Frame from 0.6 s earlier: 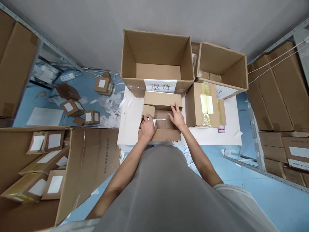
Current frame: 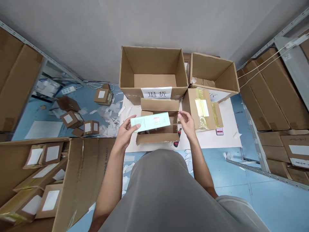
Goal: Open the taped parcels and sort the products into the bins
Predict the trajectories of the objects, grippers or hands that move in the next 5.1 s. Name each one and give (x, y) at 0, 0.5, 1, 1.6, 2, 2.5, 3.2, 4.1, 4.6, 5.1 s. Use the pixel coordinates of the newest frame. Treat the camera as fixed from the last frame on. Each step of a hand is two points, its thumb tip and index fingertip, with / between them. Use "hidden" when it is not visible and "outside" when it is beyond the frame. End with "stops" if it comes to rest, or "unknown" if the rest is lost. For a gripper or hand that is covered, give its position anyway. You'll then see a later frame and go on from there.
green and pink product box: (151, 122) (157, 120) (163, 120) (167, 118) (168, 118) (168, 118) (166, 115) (169, 114) (175, 102) hidden
left hand: (141, 124)/(136, 117) (150, 129)/(146, 124) (150, 127)/(161, 127) (163, 131)/(160, 120) (166, 134)/(161, 120) (158, 131)/(163, 126) (163, 130)/(157, 120) (162, 128)/(160, 122) (170, 112)/(167, 106) (171, 79)/(170, 79)
right hand: (179, 115)/(180, 113) (164, 111)/(166, 104) (166, 104)/(164, 100) (168, 101)/(168, 100) (170, 99)/(168, 98) (172, 101)/(168, 95) (170, 99)/(169, 95) (173, 96)/(173, 94) (178, 85)/(178, 80) unknown

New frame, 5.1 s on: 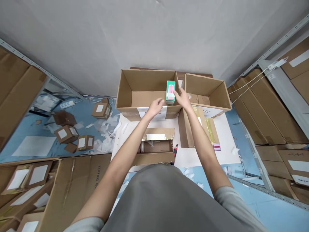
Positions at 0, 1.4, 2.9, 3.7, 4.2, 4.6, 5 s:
shallow taped cardboard parcel: (154, 147) (155, 152) (157, 152) (155, 147) (162, 160) (206, 174) (245, 197)
left hand: (166, 100)/(165, 99) (135, 158)/(138, 150) (136, 184)/(132, 151) (132, 152)/(130, 142) (147, 169)/(141, 154) (218, 176)/(208, 161) (266, 187)/(258, 172)

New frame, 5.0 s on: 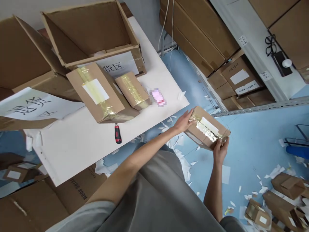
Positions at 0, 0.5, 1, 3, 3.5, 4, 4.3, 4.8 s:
shallow taped cardboard parcel: (207, 130) (189, 126) stops
large yellow-taped cardboard parcel: (98, 93) (98, 93) (98, 93) (82, 140) (88, 140) (69, 140) (67, 144) (81, 137)
left hand: (196, 121)/(193, 109) (165, 122)/(163, 117) (105, 124)/(96, 123) (62, 161)/(72, 159) (78, 168)/(81, 167) (50, 171)/(56, 166) (25, 169)/(37, 165) (59, 165)/(61, 160)
right hand: (219, 139)/(226, 137) (189, 122)/(191, 120) (122, 111)/(127, 103) (97, 135)/(105, 124) (118, 140)/(119, 134) (94, 136)/(103, 129) (78, 127)/(94, 125) (104, 129)/(110, 122)

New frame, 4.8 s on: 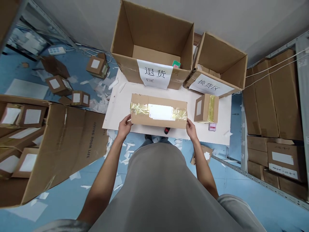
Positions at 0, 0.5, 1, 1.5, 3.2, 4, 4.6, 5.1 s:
large yellow-taped cardboard parcel: (159, 111) (160, 108) (161, 116) (160, 111) (172, 114) (140, 107) (149, 110) (138, 104)
left hand: (135, 119)/(133, 115) (143, 121)/(140, 117) (143, 116)/(141, 115) (139, 127)/(139, 123) (153, 119)/(153, 113) (109, 107)/(107, 110) (121, 104)/(121, 101) (133, 101)/(126, 93)
right hand: (184, 121)/(183, 117) (178, 124)/(178, 123) (180, 118)/(179, 121) (178, 130)/(176, 128) (198, 120)/(195, 121) (141, 107)/(143, 106) (176, 112)/(175, 114) (181, 112)/(183, 110)

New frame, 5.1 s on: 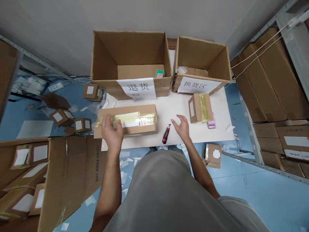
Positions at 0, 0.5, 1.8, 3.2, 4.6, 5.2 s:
large yellow-taped cardboard parcel: (127, 121) (131, 119) (129, 122) (146, 130) (147, 128) (148, 126)
small yellow-taped cardboard parcel: (200, 108) (202, 106) (180, 100) stops
red and black utility knife: (166, 134) (166, 134) hidden (134, 130) (178, 122) (181, 121)
left hand: (120, 121)/(113, 114) (197, 118)/(196, 116) (106, 123)/(101, 116) (123, 137)/(124, 128) (125, 132)/(123, 124) (128, 129)/(124, 124)
right hand: (172, 119)/(175, 116) (194, 115)/(208, 110) unknown

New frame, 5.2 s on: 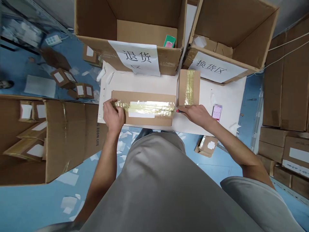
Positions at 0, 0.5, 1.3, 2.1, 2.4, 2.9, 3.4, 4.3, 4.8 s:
large yellow-taped cardboard parcel: (143, 109) (132, 106) (146, 108) (133, 111) (135, 111) (136, 112) (138, 110) (144, 110) (136, 111)
red and black utility knife: (181, 111) (172, 115) (173, 107) (116, 122) (115, 124) (116, 132) (177, 118) (117, 118) (114, 119)
left hand: (120, 109)/(116, 101) (100, 105)/(99, 99) unknown
right hand: (183, 112)/(179, 111) (171, 113)/(169, 114) (172, 111)/(174, 99) (109, 127)/(119, 112) (111, 129)/(118, 115) (116, 143)/(121, 127) (170, 124)/(176, 118) (119, 126)/(118, 108) (115, 130)/(119, 112)

